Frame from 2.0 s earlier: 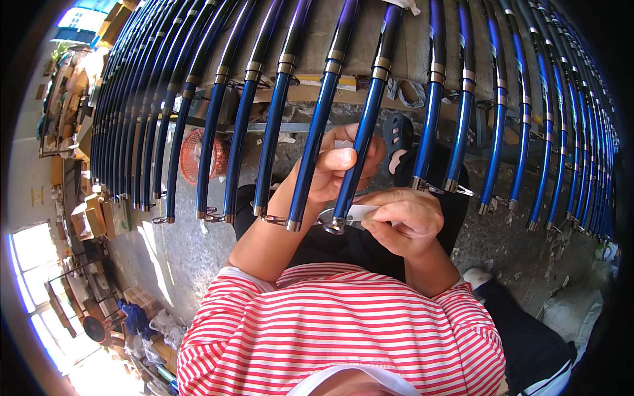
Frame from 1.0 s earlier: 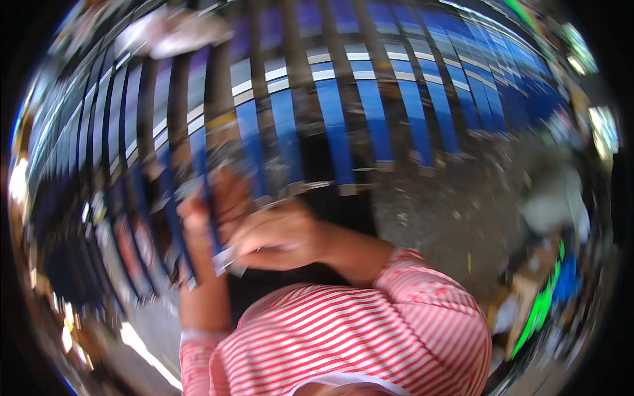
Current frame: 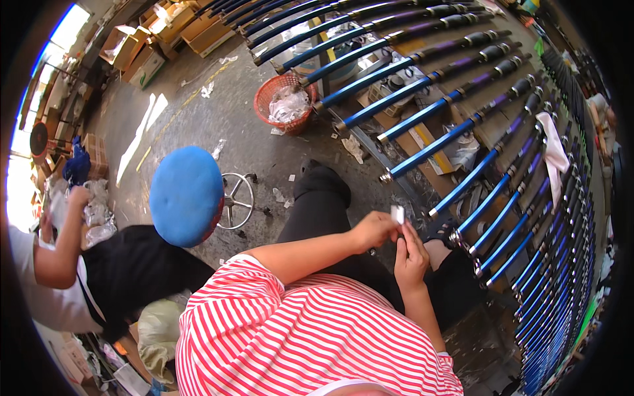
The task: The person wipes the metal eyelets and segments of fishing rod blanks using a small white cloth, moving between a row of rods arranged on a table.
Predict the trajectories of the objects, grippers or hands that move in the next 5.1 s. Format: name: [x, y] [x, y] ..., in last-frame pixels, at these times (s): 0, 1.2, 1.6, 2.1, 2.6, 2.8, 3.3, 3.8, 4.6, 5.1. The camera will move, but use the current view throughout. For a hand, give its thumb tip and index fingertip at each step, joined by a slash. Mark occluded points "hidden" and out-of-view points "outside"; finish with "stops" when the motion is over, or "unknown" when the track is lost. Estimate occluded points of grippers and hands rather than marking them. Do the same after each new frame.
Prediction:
small white cloth: [397, 214] hidden [426, 280] [430, 321] [436, 318] [453, 305] [479, 302] [483, 303] [479, 308] [478, 311]
blue telescopic fishing rod: [543, 246] [543, 246] [543, 246] [543, 246] [543, 246] [543, 246] [543, 250] [546, 257] [547, 260] [550, 266]
left hand: [395, 216]/[396, 227] [393, 223]/[399, 234] [418, 266]/[421, 273] [426, 320]/[426, 318] [428, 317]/[430, 315] [449, 306]/[451, 298] [515, 240]/[515, 250] [503, 261]/[510, 266] [501, 272]/[503, 272] [504, 284]/[504, 280]
right hand: [401, 240]/[405, 227] [389, 245]/[391, 241] [432, 282]/[433, 278] [432, 326]/[433, 323] [442, 323]/[443, 320] [456, 310]/[458, 308] [474, 310]/[480, 308] [477, 311]/[483, 310] [474, 315]/[482, 314] [474, 317]/[482, 316]

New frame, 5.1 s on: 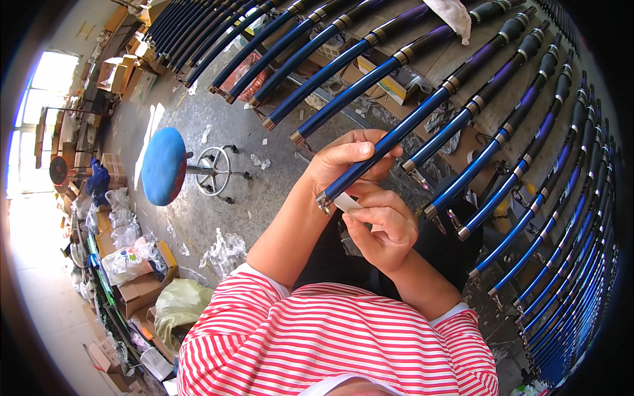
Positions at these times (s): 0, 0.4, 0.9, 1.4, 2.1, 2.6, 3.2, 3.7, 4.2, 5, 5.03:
small white cloth: [347, 203] [344, 206] [342, 209] [376, 222] [385, 222] [375, 220] [373, 222] [370, 223] [368, 223] [406, 241] [408, 241]
left hand: [362, 144]/[399, 155] [367, 156]/[389, 158] [364, 160]/[384, 163] [388, 102]/[412, 130] [388, 153]/[431, 162] [390, 159]/[430, 166] [386, 161]/[425, 169] [391, 170]/[422, 174] [395, 178]/[404, 173] [454, 138]/[468, 161] [451, 141]/[466, 163]
right hand: [346, 215]/[357, 212] [344, 219]/[354, 214] [343, 220]/[351, 216] [374, 231]/[384, 231] [384, 233]/[393, 230] [375, 231]/[384, 228] unknown

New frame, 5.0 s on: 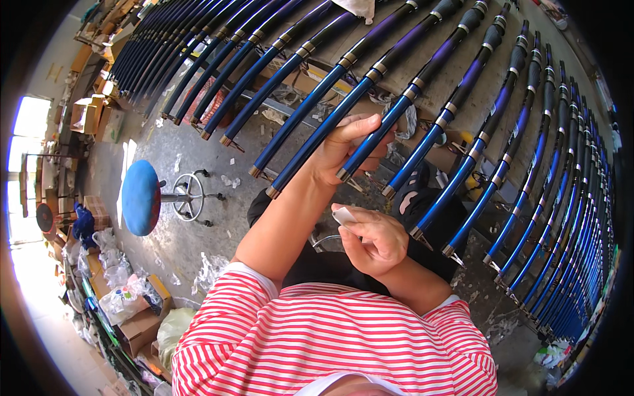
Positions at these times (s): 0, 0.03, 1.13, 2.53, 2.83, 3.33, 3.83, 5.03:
small white cloth: [343, 216] [345, 216] [332, 212] [382, 223] [368, 228] [366, 231] [362, 232] [397, 256]
left hand: [369, 110]/[394, 130] [366, 113]/[392, 131] [345, 148]/[371, 156] [388, 147]/[414, 160] [377, 164]/[408, 177] [381, 172]/[392, 178] [383, 183]/[395, 175] [402, 200]/[430, 202]
right hand: [341, 227]/[351, 225] [342, 227]/[353, 226] [334, 224]/[344, 222] [379, 235]/[392, 232] [369, 238]/[378, 234] [365, 241]/[376, 238] [364, 242]/[373, 239] [398, 263]/[407, 264]

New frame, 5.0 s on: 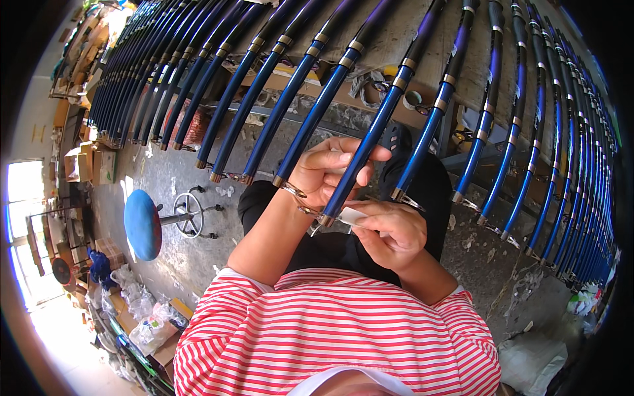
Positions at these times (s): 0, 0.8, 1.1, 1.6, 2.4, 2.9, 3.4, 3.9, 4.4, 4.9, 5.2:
small white cloth: [352, 216] [348, 216] [347, 218] [346, 218] [347, 211] [419, 215] [392, 215] [386, 220] [388, 217] [419, 219] [394, 265]
blue telescopic fishing rod: [444, 96] [444, 96] [444, 96] [444, 96] [444, 96] [444, 97] [448, 96] [453, 98] [457, 99] [437, 94] [435, 92]
left hand: [342, 156]/[381, 152] [341, 154]/[377, 150] [340, 156]/[378, 150] [344, 162]/[375, 154] [354, 162]/[362, 153] [401, 131]/[426, 138] [385, 160]/[416, 158] [388, 168]/[411, 166] [397, 173]/[410, 163] [370, 136]/[371, 168] [369, 198]/[356, 213]
right hand: [356, 223]/[365, 222] [350, 223]/[360, 221] [348, 225]/[359, 221] [347, 226]/[357, 223] [349, 220]/[359, 216] [410, 223]/[422, 224] [392, 224]/[403, 223] [387, 229]/[398, 225] [389, 227]/[398, 223] [414, 232]/[416, 229] [393, 274]/[400, 275]

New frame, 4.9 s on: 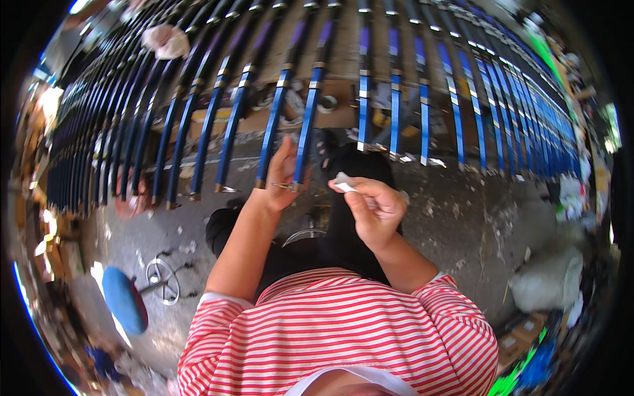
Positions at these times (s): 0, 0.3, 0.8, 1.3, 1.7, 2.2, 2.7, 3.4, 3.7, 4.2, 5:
small white cloth: [345, 183] [342, 229] [354, 212] [369, 195] [404, 224] [427, 236] [406, 201] [385, 207] [379, 210] [375, 214] [373, 219]
left hand: [283, 138]/[293, 164] [305, 192]/[299, 210] [343, 218]/[348, 208] [364, 200]/[365, 194] [397, 228]/[397, 224] [378, 213]/[375, 203] [344, 98]/[361, 103] [348, 173]/[368, 165] [348, 172]/[367, 162] [353, 173]/[366, 164] [367, 183]/[362, 174]
right hand: [345, 196]/[347, 192] [346, 239]/[351, 236] [355, 220]/[363, 216] [372, 200]/[377, 195] [405, 228]/[411, 224] [427, 235]/[436, 233] [405, 208]/[411, 199] [385, 212]/[389, 205] [380, 214]/[383, 207] [378, 217]/[381, 210] [377, 222]/[380, 215]

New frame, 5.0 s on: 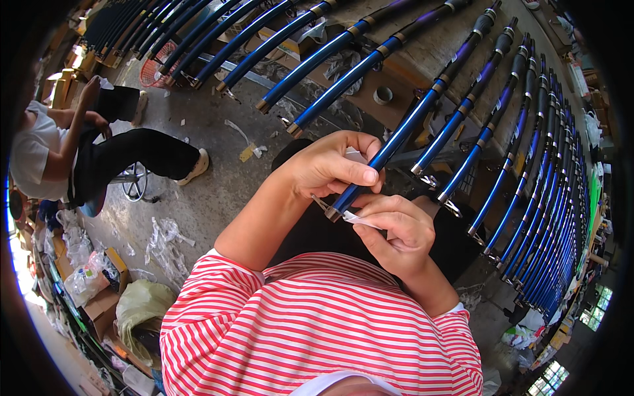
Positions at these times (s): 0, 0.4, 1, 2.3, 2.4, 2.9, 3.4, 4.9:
small white cloth: [354, 218] [352, 218] [404, 230] [387, 228] [386, 227] [384, 228] [384, 229] [420, 244]
blue telescopic fishing rod: [439, 87] [437, 87] [434, 79] [478, 116] [478, 116] [480, 117] [483, 118] [498, 150]
blue telescopic fishing rod: [466, 107] [466, 107] [466, 107] [475, 114] [475, 114] [476, 115] [479, 116] [463, 105]
left hand: [372, 178]/[374, 168] [378, 187]/[379, 167] [386, 102]/[408, 125] [388, 170]/[417, 175] [389, 170]/[417, 176] [396, 174]/[417, 174] [403, 182]/[407, 179] [419, 180]/[441, 193]
right hand: [356, 224]/[363, 219] [354, 223]/[360, 217] [398, 234]/[406, 233] [386, 233]/[394, 230] [386, 234]/[393, 231] [384, 236]/[393, 230] [385, 236]/[392, 231] [418, 249]/[426, 246]

